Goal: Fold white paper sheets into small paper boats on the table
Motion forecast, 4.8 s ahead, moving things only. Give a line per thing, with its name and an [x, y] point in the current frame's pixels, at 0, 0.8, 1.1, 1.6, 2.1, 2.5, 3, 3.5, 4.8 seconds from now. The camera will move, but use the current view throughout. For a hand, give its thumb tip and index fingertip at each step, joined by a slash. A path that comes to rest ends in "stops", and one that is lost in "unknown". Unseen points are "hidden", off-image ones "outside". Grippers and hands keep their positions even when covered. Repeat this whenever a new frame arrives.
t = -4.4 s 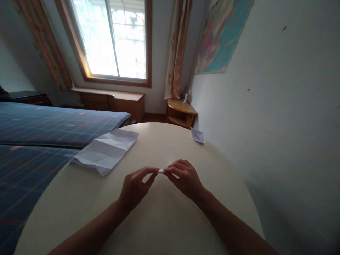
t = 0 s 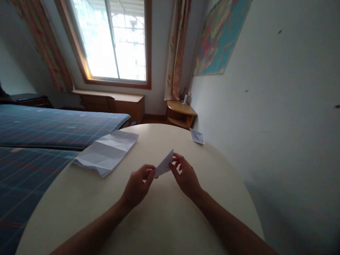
folded white paper boat: [165, 165] [161, 165] [157, 172] [156, 171] [156, 171] [158, 170] [160, 172] [161, 171] [162, 167]
left hand: [155, 171]/[155, 171] [155, 170]/[156, 172] [158, 171]/[157, 173] [157, 169]/[154, 174] [156, 168]/[155, 171] [158, 171]/[161, 166] [160, 176]/[162, 165] [157, 171]/[161, 163] [152, 170]/[156, 160]
right hand: [171, 164]/[171, 154] [167, 166]/[167, 158] [163, 171]/[162, 166] [166, 169]/[166, 163] [167, 167]/[167, 165] [161, 176]/[161, 164] [159, 181]/[162, 164] [162, 177]/[164, 162] [171, 167]/[165, 165]

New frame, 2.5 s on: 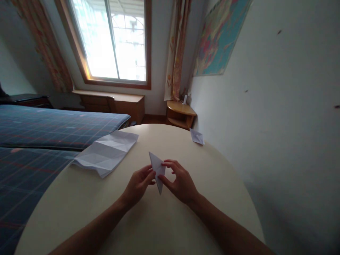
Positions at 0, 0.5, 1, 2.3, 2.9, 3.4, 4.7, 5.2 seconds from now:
folded white paper boat: [158, 171] [160, 172] [160, 171] [161, 168] [163, 171] [162, 172] [158, 174] [161, 177]
left hand: [157, 171]/[160, 166] [160, 176]/[161, 166] [157, 171]/[160, 164] [151, 170]/[156, 161] [154, 172]/[156, 163] [156, 171]/[155, 171] [156, 169]/[149, 175] [157, 171]/[153, 176]
right hand: [160, 177]/[161, 165] [159, 181]/[162, 164] [162, 177]/[164, 163] [171, 168]/[165, 165] [163, 176]/[167, 162] [160, 181]/[162, 166] [160, 176]/[161, 174] [162, 174]/[163, 174]

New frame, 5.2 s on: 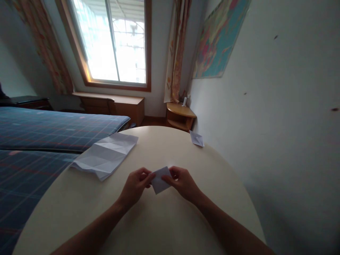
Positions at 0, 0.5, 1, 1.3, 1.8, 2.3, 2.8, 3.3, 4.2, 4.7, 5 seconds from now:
folded white paper boat: [161, 180] [166, 187] [160, 178] [158, 176] [161, 179] [158, 176] [157, 169] [163, 180] [160, 178] [158, 171] [157, 168]
left hand: [157, 174]/[153, 179] [161, 179]/[157, 185] [155, 171]/[152, 178] [152, 169]/[150, 174] [155, 172]/[153, 177] [152, 169]/[150, 170] [154, 171]/[152, 171] [156, 177]/[159, 176] [154, 173]/[156, 171] [145, 166]/[145, 166] [141, 164]/[141, 165]
right hand: [162, 177]/[162, 177] [164, 174]/[164, 179] [164, 173]/[162, 173] [165, 174]/[164, 173] [161, 179]/[162, 183] [162, 178]/[164, 184] [163, 174]/[163, 180] [165, 174]/[165, 169] [167, 170]/[167, 171] [174, 163]/[174, 164] [176, 161]/[176, 162]

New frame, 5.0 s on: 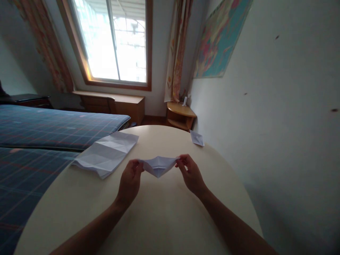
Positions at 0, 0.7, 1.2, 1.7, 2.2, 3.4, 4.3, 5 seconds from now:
folded white paper boat: [158, 166] [158, 161] [160, 165] [162, 171] [162, 174] [160, 179] [161, 177] [161, 176]
left hand: [143, 162]/[143, 163] [139, 160]/[138, 162] [143, 163]/[141, 163] [148, 168]/[148, 167] [153, 175]/[154, 162] [152, 185]/[161, 183] [158, 189]/[162, 175] [157, 184]/[163, 176]
right hand: [177, 159]/[177, 160] [181, 156]/[181, 157] [172, 169]/[177, 153] [165, 181]/[165, 164] [167, 176]/[167, 173] unknown

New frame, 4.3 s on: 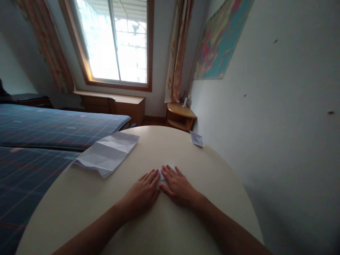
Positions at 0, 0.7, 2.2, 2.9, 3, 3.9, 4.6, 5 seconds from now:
left hand: [159, 189]/[163, 175] [158, 184]/[164, 175] [156, 182]/[160, 178] [152, 182]/[159, 176] [153, 181]/[159, 176] [154, 175]/[155, 176] [153, 177]/[153, 180] [153, 178]/[156, 178]
right hand: [160, 185]/[160, 170] [160, 183]/[160, 169] [162, 184]/[164, 170] [165, 187]/[161, 175] [164, 184]/[161, 175] [168, 176]/[165, 176] [166, 177]/[164, 177] [168, 177]/[164, 175]

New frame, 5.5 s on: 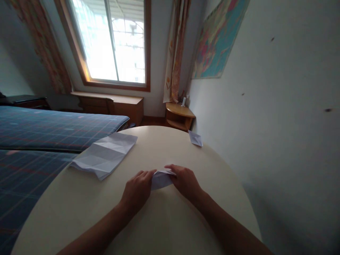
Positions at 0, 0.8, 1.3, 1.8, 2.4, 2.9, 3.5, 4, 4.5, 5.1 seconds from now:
folded white paper boat: [161, 179] [157, 171] [163, 184] [148, 170] [155, 159] [179, 140] [185, 136] stops
left hand: [150, 178]/[157, 172] [149, 167]/[155, 169] [158, 175]/[161, 174] [151, 170]/[147, 165] [146, 169]/[145, 162] [148, 179]/[148, 168] [147, 178]/[148, 168] [147, 178]/[148, 168] [124, 164]/[124, 155] [110, 161]/[111, 166]
right hand: [170, 174]/[164, 168] [163, 173]/[169, 155] [165, 169]/[164, 166] [153, 198]/[159, 167] [168, 170]/[167, 171] [186, 148]/[185, 148] [190, 142]/[190, 142] [190, 145]/[189, 142] [176, 161]/[177, 155] [173, 168]/[174, 163]

